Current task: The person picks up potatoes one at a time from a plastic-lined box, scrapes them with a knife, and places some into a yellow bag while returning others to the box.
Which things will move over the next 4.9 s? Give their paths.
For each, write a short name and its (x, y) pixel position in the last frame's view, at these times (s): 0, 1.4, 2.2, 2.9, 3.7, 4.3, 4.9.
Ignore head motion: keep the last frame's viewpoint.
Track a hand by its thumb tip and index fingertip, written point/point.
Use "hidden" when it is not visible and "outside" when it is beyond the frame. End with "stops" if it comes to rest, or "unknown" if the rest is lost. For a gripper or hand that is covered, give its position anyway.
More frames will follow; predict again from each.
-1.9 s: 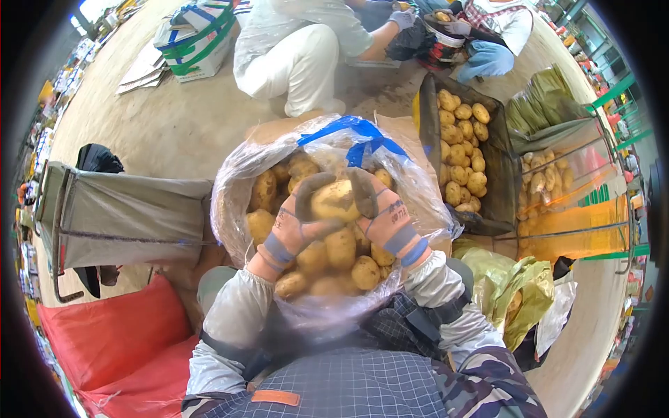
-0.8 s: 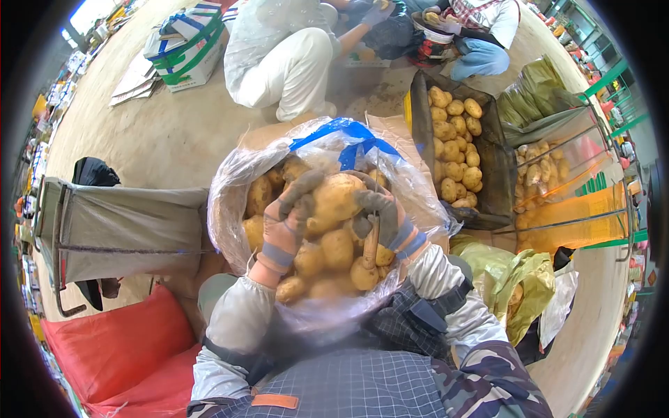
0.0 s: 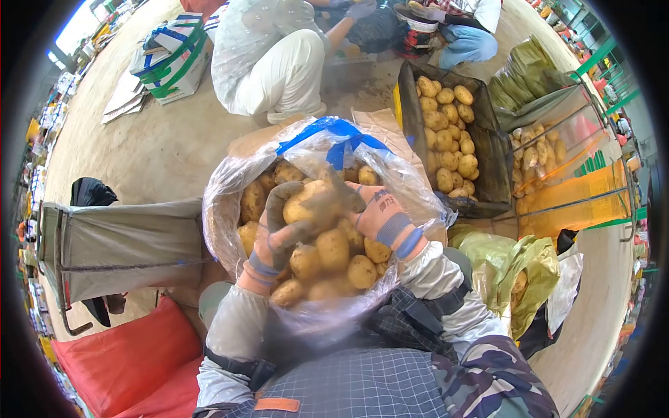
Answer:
wooden-handled knife: (343, 190) (332, 199) (332, 196) (342, 212) (451, 191) (453, 193) (369, 198)
large oval yellow potato: (311, 206) (308, 207) (296, 207) (308, 216) (443, 157) (452, 160) hidden
left hand: (307, 231)/(305, 190) (310, 217)/(302, 185) (262, 202)/(292, 183) (285, 200)/(294, 182) (308, 216)/(303, 205) (317, 235)/(319, 205) (299, 205)/(314, 205)
right hand: (344, 205)/(343, 185) (351, 209)/(345, 195) (353, 209)/(346, 189) (325, 223)/(315, 204) (454, 150)/(447, 154) (458, 154)/(450, 153) (351, 206)/(348, 191)

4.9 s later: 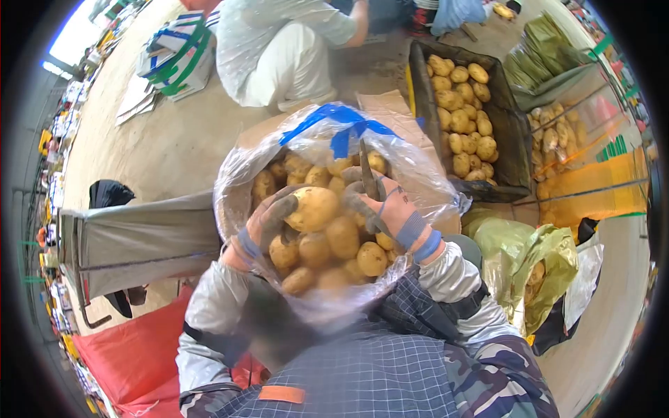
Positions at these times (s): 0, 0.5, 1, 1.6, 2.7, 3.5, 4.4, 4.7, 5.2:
wooden-handled knife: (368, 186) (354, 232) (347, 230) (350, 227) (358, 241) (463, 189) (317, 224) (329, 205) (341, 218)
oblong spotted potato: (311, 209) (305, 215) (304, 216) (308, 216) (333, 188) (453, 147) hidden hidden hidden
round yellow potato: (314, 249) (314, 249) (314, 249) (314, 249) (314, 249) (295, 237) (288, 231) (301, 204) (307, 204)
left hand: (292, 198)/(313, 195) (314, 245)/(296, 183) (303, 239)/(288, 190) (290, 218)/(291, 205) (236, 192)/(233, 183) (296, 240)/(299, 213) (294, 223)/(296, 200) (273, 197)/(280, 179) (285, 212)/(288, 189)
right hand: (348, 195)/(348, 180) (331, 204)/(320, 189) (326, 214)/(314, 206) (325, 222)/(323, 200) (362, 177)/(331, 187) (471, 149)/(460, 147) (328, 240)/(325, 214) (317, 231)/(317, 188) (318, 230)/(306, 178)

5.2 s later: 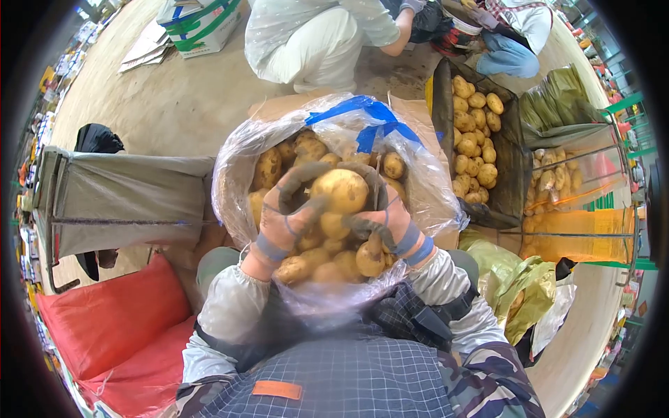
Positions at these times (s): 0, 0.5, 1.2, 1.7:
wooden-handled knife: (376, 214) (434, 208) (486, 210) (391, 273)
round yellow potato: (340, 192) (434, 147) (497, 171) hidden
large smooth yellow potato: (334, 224) (334, 224) (338, 220) (340, 242)
left hand: (321, 195)/(327, 172) (295, 177)/(301, 168) (352, 239)/(352, 198) (348, 281)/(345, 206)
right hand: (350, 221)/(344, 165) (444, 159)/(426, 154) (491, 175)/(484, 165) (368, 242)/(354, 228)

